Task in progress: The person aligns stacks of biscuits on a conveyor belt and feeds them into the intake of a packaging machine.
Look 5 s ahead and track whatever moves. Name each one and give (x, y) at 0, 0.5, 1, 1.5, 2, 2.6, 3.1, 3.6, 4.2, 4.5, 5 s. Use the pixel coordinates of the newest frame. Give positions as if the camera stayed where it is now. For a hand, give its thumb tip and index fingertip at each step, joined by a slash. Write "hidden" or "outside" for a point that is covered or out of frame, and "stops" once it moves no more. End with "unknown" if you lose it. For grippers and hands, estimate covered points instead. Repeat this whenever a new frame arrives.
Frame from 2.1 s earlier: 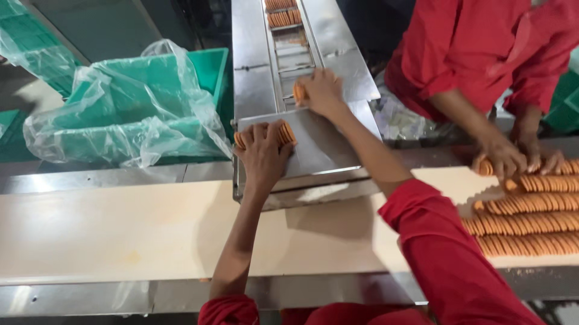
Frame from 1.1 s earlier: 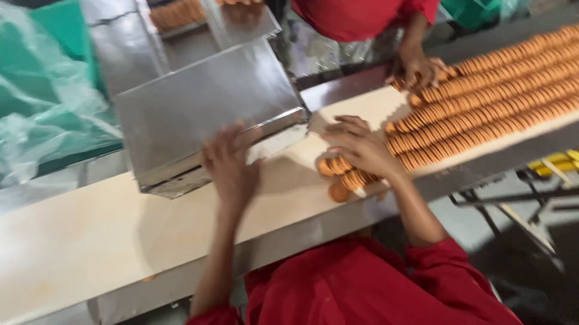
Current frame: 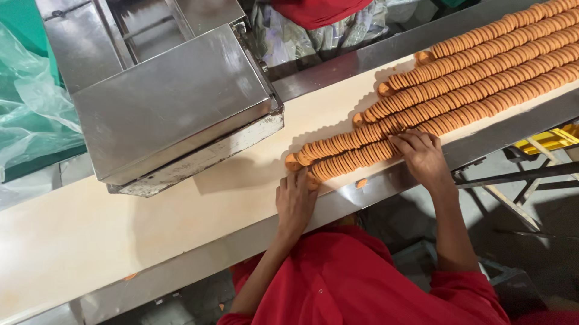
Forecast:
stack of orange biscuits: (333, 167) (328, 167) (314, 181) (245, 194) (113, 113) (140, 43) hidden hidden hidden hidden hidden
stack of orange biscuits: (375, 153) (369, 155) (352, 173) (335, 169) (163, 57) (118, 10) hidden hidden hidden hidden hidden
stack of orange biscuits: (318, 150) (318, 150) (318, 150) (318, 150) (318, 150) (318, 150) (268, 173) (276, 175) (151, 176) (192, 234) (218, 230)
stack of orange biscuits: hidden hidden hidden hidden hidden hidden (313, 161) (316, 169) (213, 149) (158, 94) (126, 67)
left hand: (316, 189)/(305, 167) (306, 185)/(303, 161) (317, 199)/(312, 171) (265, 202)/(252, 175) (150, 114)/(129, 93) (194, 66)/(172, 45) (264, 191)/(243, 167) (282, 182)/(280, 159) (215, 166)/(199, 147) (234, 222)/(225, 205) (266, 227)/(259, 216)
right hand: (405, 152)/(393, 136) (392, 161)/(386, 141) (351, 195)/(348, 166) (331, 183)/(322, 159) (154, 72)/(142, 53) (196, 117)/(192, 92) (343, 162)/(329, 138) (330, 169)/(320, 152) (226, 164)/(211, 133) (159, 116)/(141, 83) (169, 92)/(161, 68)

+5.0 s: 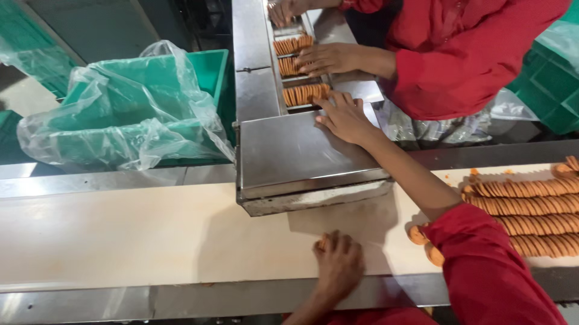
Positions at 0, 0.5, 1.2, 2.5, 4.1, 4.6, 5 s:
stack of orange biscuits: (333, 244) (310, 169) (304, 92) hidden hidden hidden hidden
stack of orange biscuits: (306, 94) (306, 57) hidden hidden hidden hidden hidden
stack of orange biscuits: hidden hidden hidden (389, 220) (389, 220) (377, 212) (377, 217)
stack of orange biscuits: hidden hidden hidden hidden hidden (459, 187) (469, 200)
left hand: (360, 261)/(355, 247) (334, 190)/(338, 171) (330, 109)/(315, 93) (456, 252)/(455, 228) (323, 103)/(320, 88) (373, 220)/(366, 193) (402, 231)/(400, 202)
right hand: (319, 119)/(318, 100) (341, 128)/(340, 117) (341, 128)/(341, 116) (454, 253)/(464, 230) (331, 108)/(330, 95) (466, 221)/(455, 196) (422, 220)/(422, 197)

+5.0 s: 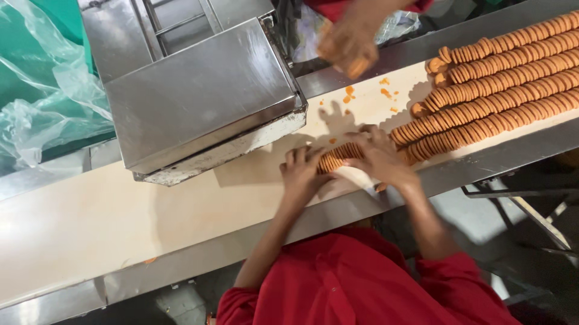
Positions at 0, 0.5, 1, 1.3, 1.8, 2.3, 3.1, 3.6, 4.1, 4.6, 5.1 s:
stack of orange biscuits: (318, 163) (286, 175) (138, 107) (153, 51) outside outside hidden hidden hidden hidden hidden
stack of orange biscuits: (357, 152) (357, 170) (151, 21) outside outside outside hidden hidden hidden hidden hidden
stack of orange biscuits: hidden hidden hidden hidden hidden hidden (345, 175) (262, 183) (134, 114) (150, 57) (149, 0)
stack of orange biscuits: hidden hidden hidden hidden hidden hidden (402, 169) (428, 145) (208, 33) (157, 36) (157, 36)
left hand: (332, 179)/(323, 151) (298, 185)/(291, 162) (181, 108)/(152, 82) (190, 62)/(172, 38) (180, 65)/(160, 41) (331, 186)/(324, 164) (372, 188)/(363, 163) (288, 187)/(272, 166) (174, 111)/(156, 93) (191, 68)/(178, 51) (185, 64)/(167, 45)
right hand: (347, 164)/(345, 141) (338, 181)/(331, 162) (182, 52)/(175, 37) (191, 1)/outside (194, 50)/(187, 22) (374, 162)/(374, 136) (385, 190)/(385, 162) (404, 157)/(406, 141) (198, 62)/(189, 44) (204, 21)/(203, 7) (200, 70)/(193, 47)

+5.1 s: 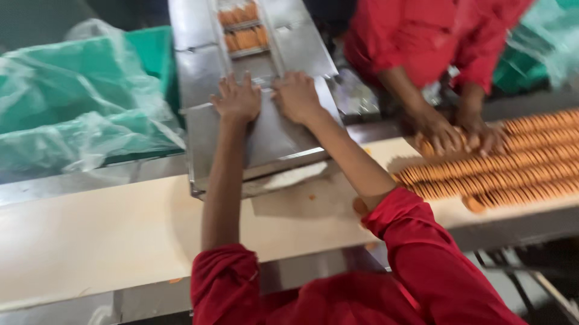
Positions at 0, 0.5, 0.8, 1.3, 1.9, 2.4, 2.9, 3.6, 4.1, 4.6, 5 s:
stack of orange biscuits: hidden (381, 191) (382, 189) (380, 186) (276, 147) (229, 133) (257, 89) (277, 40) hidden hidden hidden
stack of orange biscuits: hidden (416, 184) (419, 186) (421, 190) (359, 142) (264, 78) (242, 47) hidden hidden hidden hidden
round orange biscuit: hidden hidden hidden hidden (339, 226) (339, 226) (339, 226) (341, 214) hidden hidden hidden
few loose orange biscuits: hidden hidden hidden hidden hidden hidden hidden (419, 177) (419, 177) (400, 175) (410, 192)
left hand: (260, 91)/(247, 74) (361, 211)/(354, 182) (361, 202)/(364, 179) (401, 205)/(394, 180) (297, 155)/(295, 134) (257, 131)/(246, 116) (278, 91)/(273, 87) (336, 221)/(338, 203) (357, 223)/(357, 203) (390, 186)/(392, 166) (386, 210)/(385, 191)
right hand: (274, 97)/(272, 79) (414, 193)/(415, 171) (439, 193)/(436, 176) (398, 202)/(405, 181) (338, 165)/(328, 156) (251, 81)/(247, 67) (287, 115)/(288, 96) (347, 237)/(346, 210) (360, 215)/(361, 204) (394, 213)/(400, 200) (390, 207)/(388, 193)

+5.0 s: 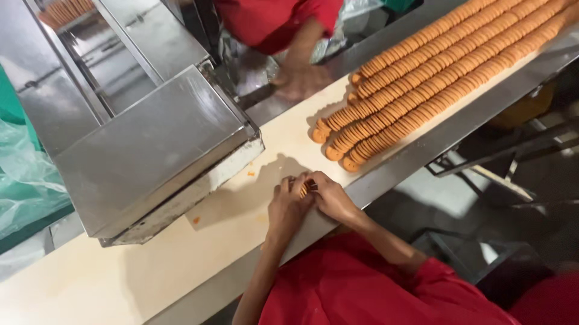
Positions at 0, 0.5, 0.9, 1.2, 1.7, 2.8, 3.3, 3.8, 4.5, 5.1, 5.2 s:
stack of orange biscuits: hidden (349, 168) (335, 181) (309, 192) (272, 217) (78, 115) (89, 71) (89, 71) hidden hidden hidden
stack of orange biscuits: hidden (379, 146) (361, 166) (349, 185) (327, 189) (71, 73) (71, 73) hidden hidden hidden hidden
stack of orange biscuits: hidden hidden hidden hidden hidden hidden (306, 182) (293, 175) (172, 184) (76, 163) (75, 153)
stack of orange biscuits: hidden hidden hidden hidden hidden hidden (344, 158) (330, 169) (243, 141) (138, 113) (133, 113)
left hand: (311, 197)/(303, 179) (350, 185)/(343, 161) (340, 212)/(322, 178) (330, 201)/(326, 179) (305, 208)/(294, 183) (140, 106)/(114, 89) (275, 201)/(264, 178) (297, 190)/(290, 161) (217, 180)/(202, 158) (128, 154)/(95, 136) (125, 145)/(95, 126)
right hand: (315, 192)/(308, 179) (383, 162)/(379, 147) (371, 176)/(365, 159) (339, 203)/(334, 177) (327, 204)/(313, 191) (151, 128)/(141, 110) (297, 185)/(289, 165) (334, 176)/(329, 152) (241, 172)/(226, 152) (124, 125)/(114, 104) (134, 118)/(126, 89)

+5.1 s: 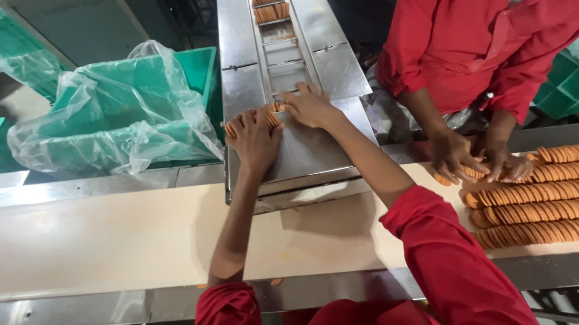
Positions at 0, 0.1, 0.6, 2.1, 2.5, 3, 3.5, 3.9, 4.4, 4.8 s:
stack of orange biscuits: (251, 124) (250, 117) (283, 92) hidden hidden hidden hidden hidden hidden hidden
stack of orange biscuits: (294, 104) (292, 102) (277, 67) hidden hidden hidden hidden hidden hidden hidden
stack of orange biscuits: hidden hidden hidden (423, 216) (323, 176) (258, 120) (283, 82) (296, 52) hidden hidden
stack of orange biscuits: hidden hidden hidden (506, 230) (431, 158) (302, 94) (286, 43) (286, 43) hidden hidden
stack of orange biscuits: hidden hidden hidden hidden hidden hidden (475, 205) (475, 205) (469, 203) (456, 201)
left hand: (281, 131)/(267, 109) (280, 124)/(267, 102) (302, 105)/(288, 90) (424, 236)/(429, 214) (330, 189)/(327, 168) (284, 122)/(271, 101) (300, 104)/(290, 88) (343, 186)/(354, 160) (427, 221)/(426, 196) (438, 215)/(442, 194)
right hand: (284, 109)/(282, 91) (295, 106)/(298, 84) (304, 137)/(309, 121) (469, 237)/(479, 219) (393, 175)/(395, 158) (284, 98)/(280, 86) (303, 94)/(308, 77) (358, 195)/(358, 174) (501, 214)/(492, 197) (434, 213)/(451, 193)

